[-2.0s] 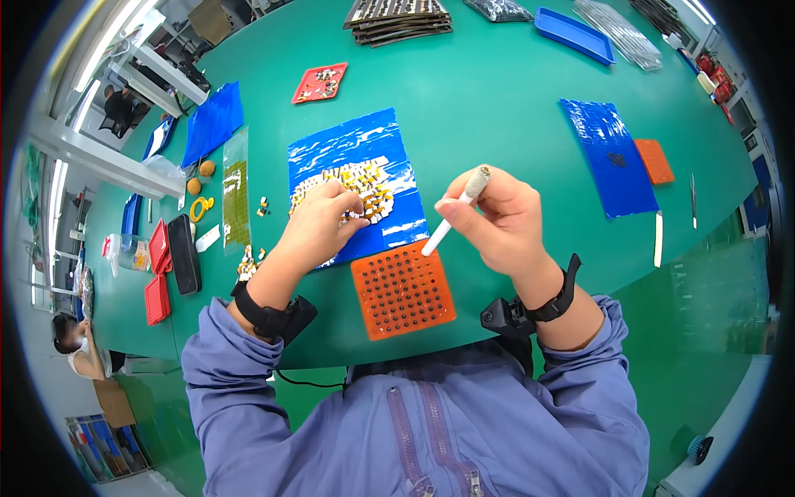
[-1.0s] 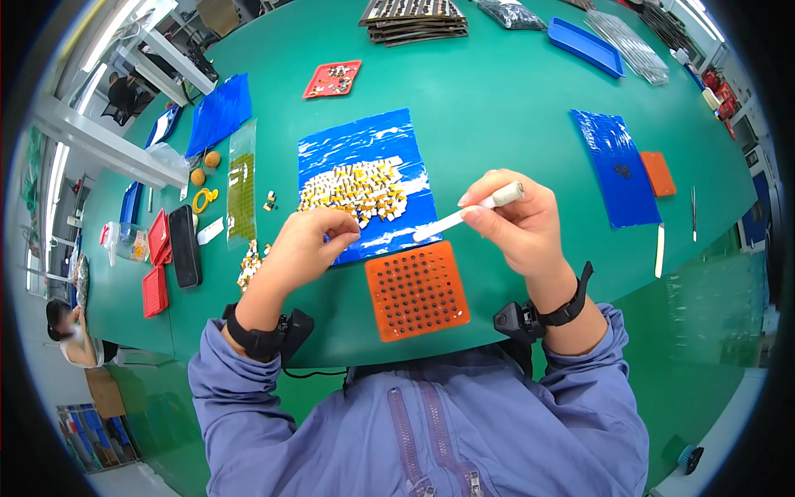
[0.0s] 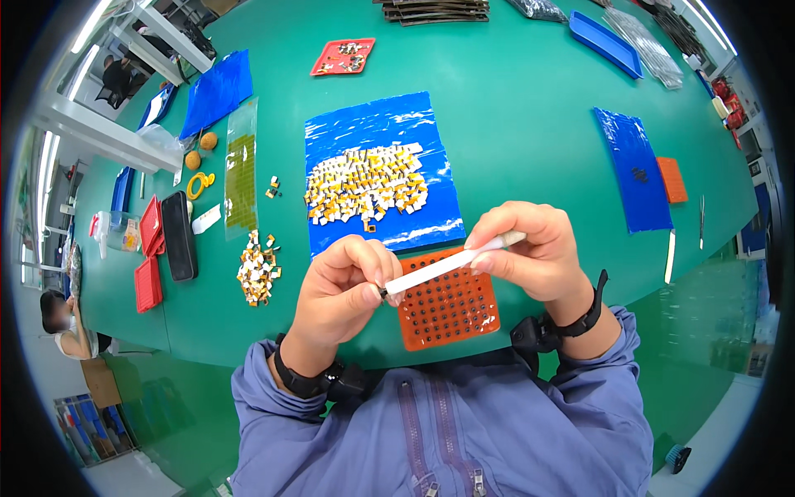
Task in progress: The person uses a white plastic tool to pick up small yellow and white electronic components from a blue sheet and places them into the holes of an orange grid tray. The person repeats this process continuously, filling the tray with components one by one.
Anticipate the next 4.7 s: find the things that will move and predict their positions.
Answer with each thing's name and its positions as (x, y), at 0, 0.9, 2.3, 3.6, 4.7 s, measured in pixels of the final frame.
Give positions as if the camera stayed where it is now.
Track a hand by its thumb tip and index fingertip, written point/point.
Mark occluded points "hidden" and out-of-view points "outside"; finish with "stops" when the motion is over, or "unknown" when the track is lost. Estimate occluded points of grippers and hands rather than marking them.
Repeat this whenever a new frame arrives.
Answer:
white plastic pen-like tool: (455, 261) (457, 274) (495, 210) (492, 281) (463, 262)
small yellow and white component: (370, 225) (370, 225) (370, 225) (369, 255) (390, 293)
left hand: (375, 289)/(369, 283) (380, 303)/(375, 292) (280, 251)/(275, 246) (370, 267)/(368, 251) (382, 289)/(376, 283)
right hand: (476, 260)/(473, 245) (476, 276)/(476, 259) (501, 221)/(506, 209) (469, 301)/(501, 283) (485, 263)/(482, 250)

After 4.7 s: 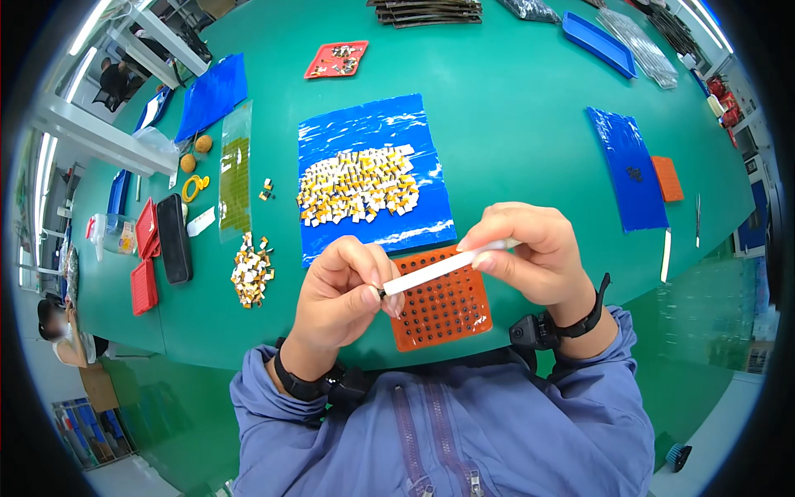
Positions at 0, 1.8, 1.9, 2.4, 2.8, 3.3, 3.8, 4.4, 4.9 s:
white plastic pen-like tool: (453, 262) (448, 274) (448, 274) (445, 277) (446, 274) (505, 285) (492, 284) (513, 237) (507, 237)
small yellow and white component: (380, 293) (383, 302) (383, 301) (380, 300) (378, 284) (364, 242) (320, 223) hidden hidden
left hand: (372, 290)/(366, 284) (375, 303)/(370, 292) (375, 303)/(370, 292) (368, 300)/(365, 292) (372, 280)/(366, 275) (358, 243)/(354, 242) (309, 224)/(311, 218) (365, 219)/(360, 208) (380, 228)/(373, 222)
right hand: (475, 263)/(473, 250) (467, 270)/(468, 259) (466, 271)/(467, 258) (463, 273)/(462, 262) (463, 271)/(459, 268) (480, 300)/(498, 286) (469, 302)/(492, 281) (495, 239)/(507, 235) (506, 245)/(509, 234)

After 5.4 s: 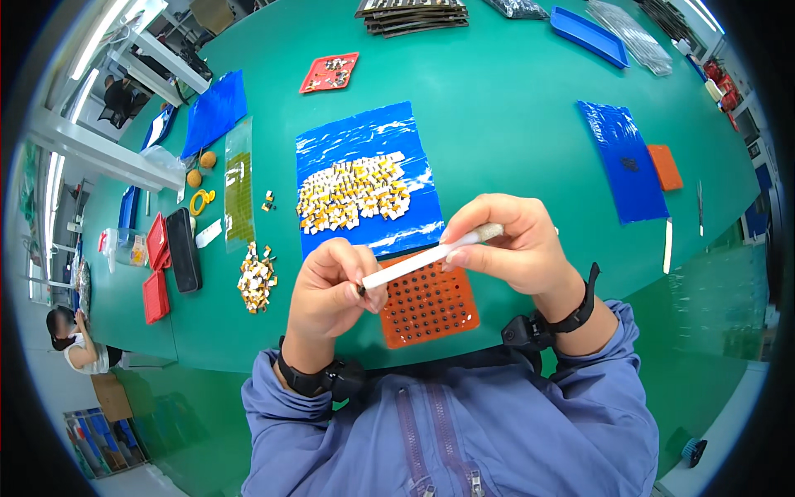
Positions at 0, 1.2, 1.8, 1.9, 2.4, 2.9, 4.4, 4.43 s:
white plastic pen-like tool: (432, 255) (429, 275) (429, 278) (426, 277) (457, 258) (455, 274) (437, 254) (437, 255)
small yellow and white component: (361, 290) (366, 302) (367, 305) (364, 302) (352, 260) (359, 248) hidden hidden
left hand: (350, 285)/(349, 279) (357, 299)/(355, 292) (360, 305)/(354, 296) (357, 302)/(351, 293) (347, 258)/(341, 256) (350, 250)/(348, 244) (356, 284)/(352, 279) (356, 284)/(352, 279)
right hand: (454, 255)/(449, 240) (448, 273)/(443, 258) (446, 278)/(443, 262) (448, 275)/(444, 263) (454, 274)/(460, 256) (427, 289)/(445, 278) (459, 255)/(454, 241) (458, 256)/(453, 242)

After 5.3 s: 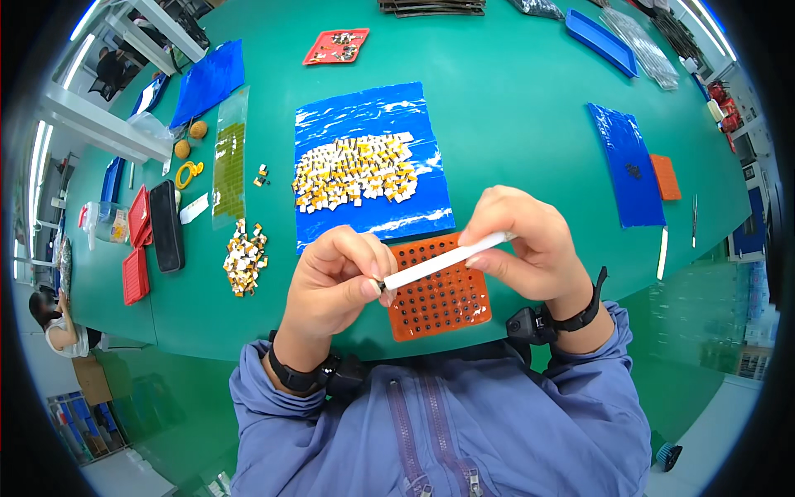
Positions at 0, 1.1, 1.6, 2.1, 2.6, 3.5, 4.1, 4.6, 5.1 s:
white plastic pen-like tool: (450, 258) (450, 264) (493, 272) (483, 282) (501, 245) (462, 254) (453, 254) (454, 263) (448, 262)
small yellow and white component: (381, 286) (378, 288) (364, 248) hidden hidden hidden hidden hidden hidden
small yellow and white component: hidden hidden hidden hidden (349, 196) (382, 282) (385, 283) (386, 290) (382, 288)
left hand: (376, 284)/(366, 277) (372, 284)/(366, 274) (358, 248)/(353, 246) (291, 227)/(288, 219) (348, 207)/(343, 193) (371, 279)/(364, 271) (377, 283)/(368, 274) (378, 291)/(369, 278) (374, 290)/(364, 279)
right hand: (469, 257)/(468, 243) (469, 261)/(468, 252) (467, 287)/(487, 268) (459, 304)/(478, 281) (481, 256)/(501, 246) (480, 258)/(483, 244) (474, 248)/(472, 234) (470, 264)/(470, 245) (468, 264)/(469, 248)

